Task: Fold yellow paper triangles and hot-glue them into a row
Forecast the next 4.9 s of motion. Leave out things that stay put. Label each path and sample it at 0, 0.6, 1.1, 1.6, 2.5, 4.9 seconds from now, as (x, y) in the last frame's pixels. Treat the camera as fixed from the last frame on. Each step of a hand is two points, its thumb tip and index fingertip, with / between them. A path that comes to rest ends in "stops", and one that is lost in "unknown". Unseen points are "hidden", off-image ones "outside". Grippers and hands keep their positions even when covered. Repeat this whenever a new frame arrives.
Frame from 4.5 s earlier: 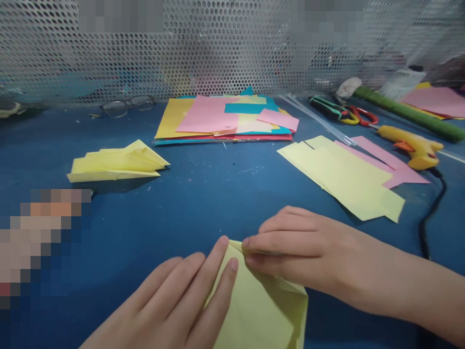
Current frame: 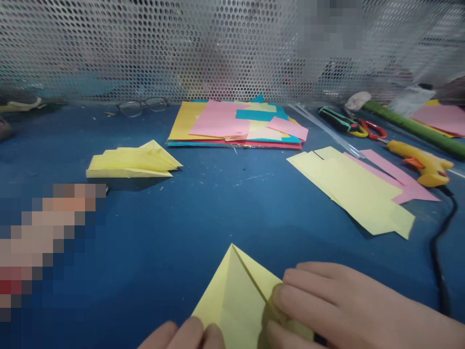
folded yellow paper sheet: hidden (240, 271) (241, 267) (238, 250) (239, 250) (234, 258)

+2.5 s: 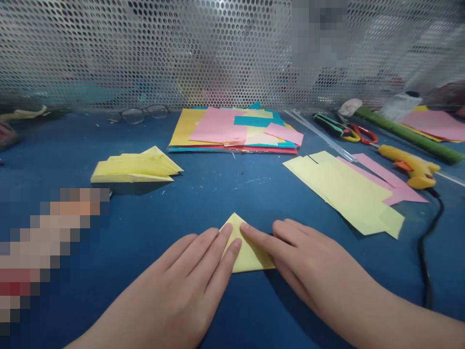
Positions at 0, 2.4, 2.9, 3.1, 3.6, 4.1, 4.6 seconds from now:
folded yellow paper sheet: (238, 250) (233, 257) (284, 307) (261, 323) (244, 267) (245, 262) (250, 259)
right hand: (275, 249)/(243, 226) (271, 257)/(267, 261) (279, 253)/(263, 284) (268, 286)/(243, 294) (265, 275)/(273, 276) (269, 253)/(267, 255) (268, 239)/(255, 239)

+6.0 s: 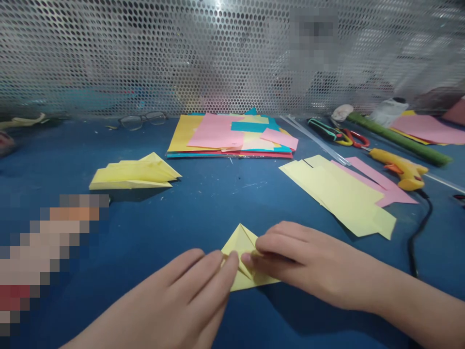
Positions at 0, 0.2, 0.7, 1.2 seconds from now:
left hand: (202, 300)/(235, 283) (223, 316)/(245, 291) (200, 310)/(240, 285) (197, 300)/(237, 286)
right hand: (258, 262)/(256, 268) (260, 267)/(259, 279) (269, 274)/(263, 281) (271, 275)/(259, 277)

